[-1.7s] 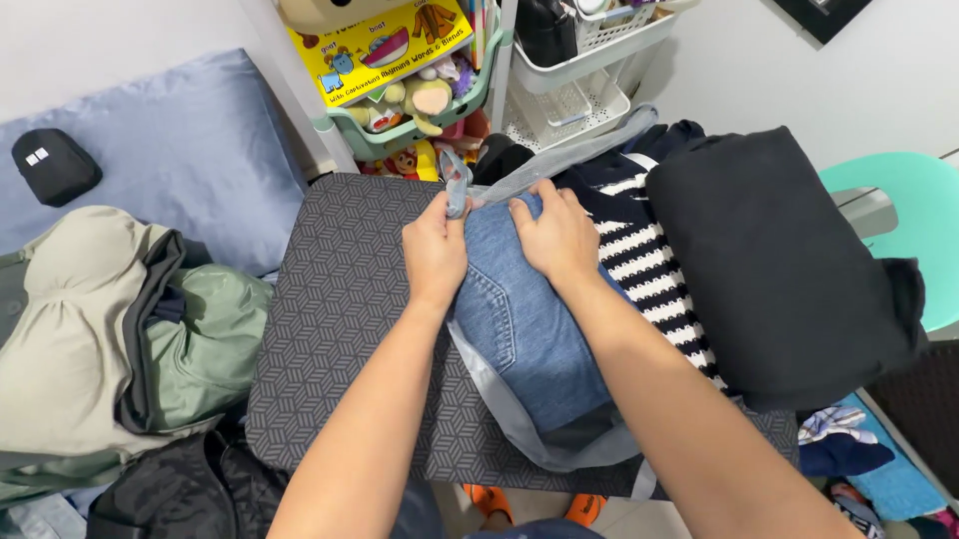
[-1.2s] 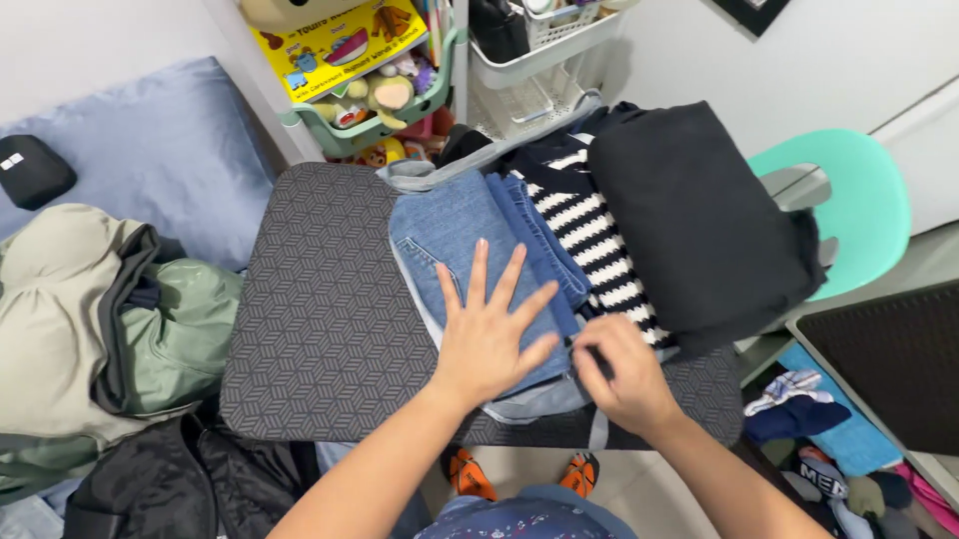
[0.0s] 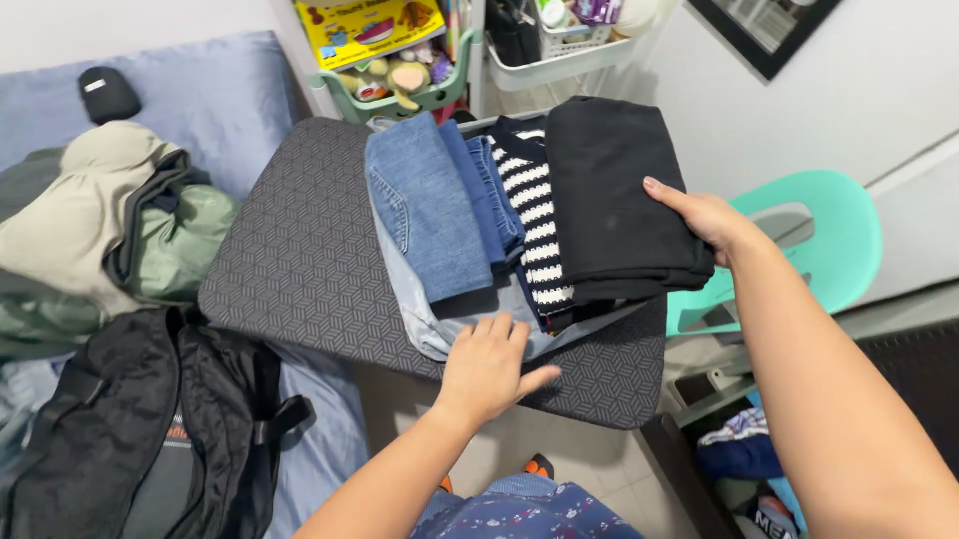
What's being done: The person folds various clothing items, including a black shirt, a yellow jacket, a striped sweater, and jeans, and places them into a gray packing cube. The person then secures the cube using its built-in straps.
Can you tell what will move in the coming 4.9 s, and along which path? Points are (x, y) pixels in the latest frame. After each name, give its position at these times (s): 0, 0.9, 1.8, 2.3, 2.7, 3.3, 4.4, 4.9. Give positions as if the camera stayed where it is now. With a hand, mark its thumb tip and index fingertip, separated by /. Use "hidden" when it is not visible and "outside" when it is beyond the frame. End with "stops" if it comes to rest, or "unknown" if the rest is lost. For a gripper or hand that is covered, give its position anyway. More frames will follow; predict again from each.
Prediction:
folded black garment: (622, 198) (589, 186) (477, 299) (485, 304) (483, 306) (483, 338) (451, 295) (460, 309)
gray packing cube: (506, 240) (525, 252) (496, 235) (482, 237) (489, 228) (501, 233) stops
left hand: (545, 375)/(516, 329) (477, 366)/(477, 364) (394, 359)/(393, 360) (394, 363)/(394, 363) (387, 353)/(394, 351) (400, 287)/(409, 236) (474, 353)/(465, 337) (536, 287)/(532, 237)
right hand: (645, 185)/(648, 215) (617, 219)/(601, 160) (445, 332)/(422, 217) (458, 310)/(432, 298) (446, 319)/(424, 278) (456, 338)/(425, 329) (480, 299)/(487, 263) (538, 280)/(554, 261)

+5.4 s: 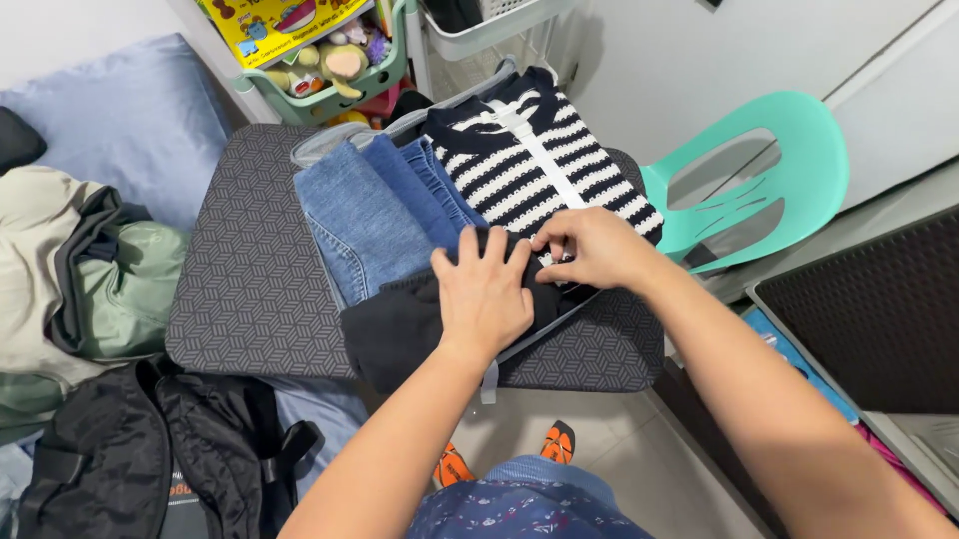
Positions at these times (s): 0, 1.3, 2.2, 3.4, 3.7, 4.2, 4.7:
folded black garment: (432, 317) (442, 315) (460, 309) stops
gray packing cube: (465, 217) (488, 227) stops
left hand: (521, 288)/(523, 244) (509, 307)/(490, 250) (364, 320)/(374, 349) (435, 205)/(384, 151) (432, 202)/(381, 149) stops
right hand: (548, 274)/(546, 252) (525, 360)/(540, 344) (371, 342)/(339, 291) (386, 175)/(404, 173) (403, 174)/(401, 181) (408, 179)/(407, 184) (395, 168)/(398, 174)

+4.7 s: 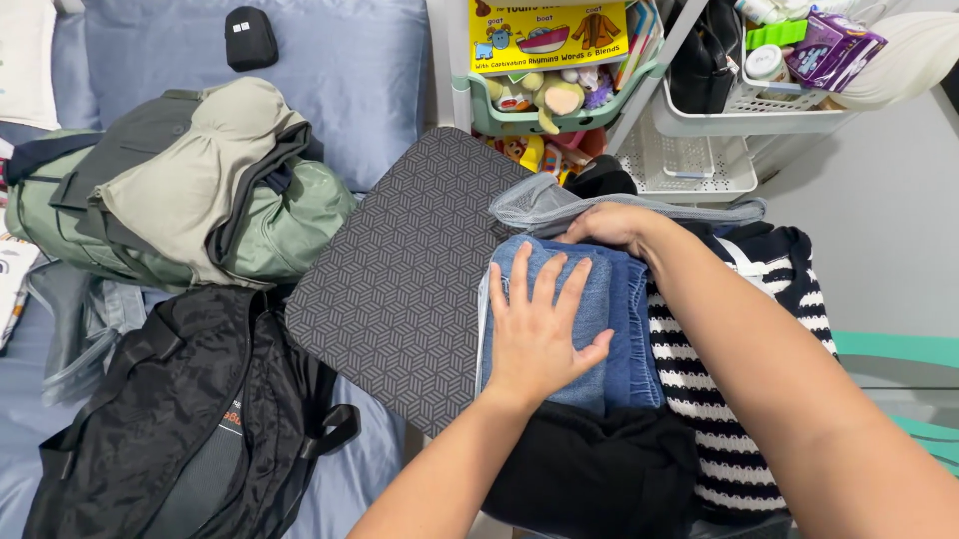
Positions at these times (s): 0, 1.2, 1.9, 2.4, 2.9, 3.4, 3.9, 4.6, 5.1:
white buckle strap: outside outside outside outside outside outside (600, 439) (604, 428) (603, 427)
left hand: (608, 336)/(585, 263) (603, 342)/(588, 267) (612, 270)/(577, 245) (597, 315)/(609, 266) (629, 401)/(600, 284) (613, 351)/(600, 282) (588, 291)/(598, 281) (595, 280)/(585, 280) (594, 270)/(593, 262)
right hand: (564, 241)/(561, 245) (613, 244)/(598, 217) (593, 220)/(590, 196) (613, 308)/(598, 277) outside outside (593, 299)/(578, 323) (613, 320)/(605, 298) (619, 316)/(598, 288)

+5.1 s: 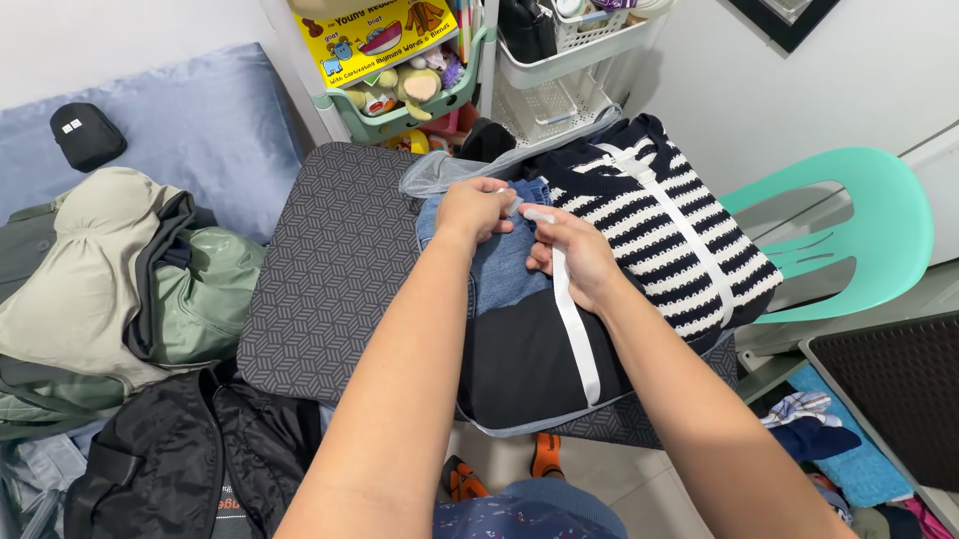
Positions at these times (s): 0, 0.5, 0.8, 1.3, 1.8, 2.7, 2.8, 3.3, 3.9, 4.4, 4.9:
folded black garment: (539, 353) (539, 353) (539, 353) (539, 353) (539, 353) (539, 353) (539, 353) (539, 353) (539, 353) (539, 353) (553, 371)
left hand: (513, 194)/(510, 189) (510, 191)/(512, 191) (516, 199)/(512, 195) (504, 198)/(507, 190) (495, 204)/(506, 190) (495, 199)/(504, 190) (495, 199)/(504, 190) (498, 200)/(505, 192) (502, 194)/(504, 190) (514, 203)/(512, 188) (492, 358)/(477, 344)
right hand: (545, 218)/(521, 206) (527, 228)/(528, 218) (524, 222)/(525, 214) (517, 254)/(539, 226) (495, 236)/(524, 221) (534, 274)/(575, 218) (548, 270)/(584, 228) (554, 239)/(566, 243) (522, 226)/(523, 246) (517, 215)/(522, 237) (599, 307)/(608, 289)

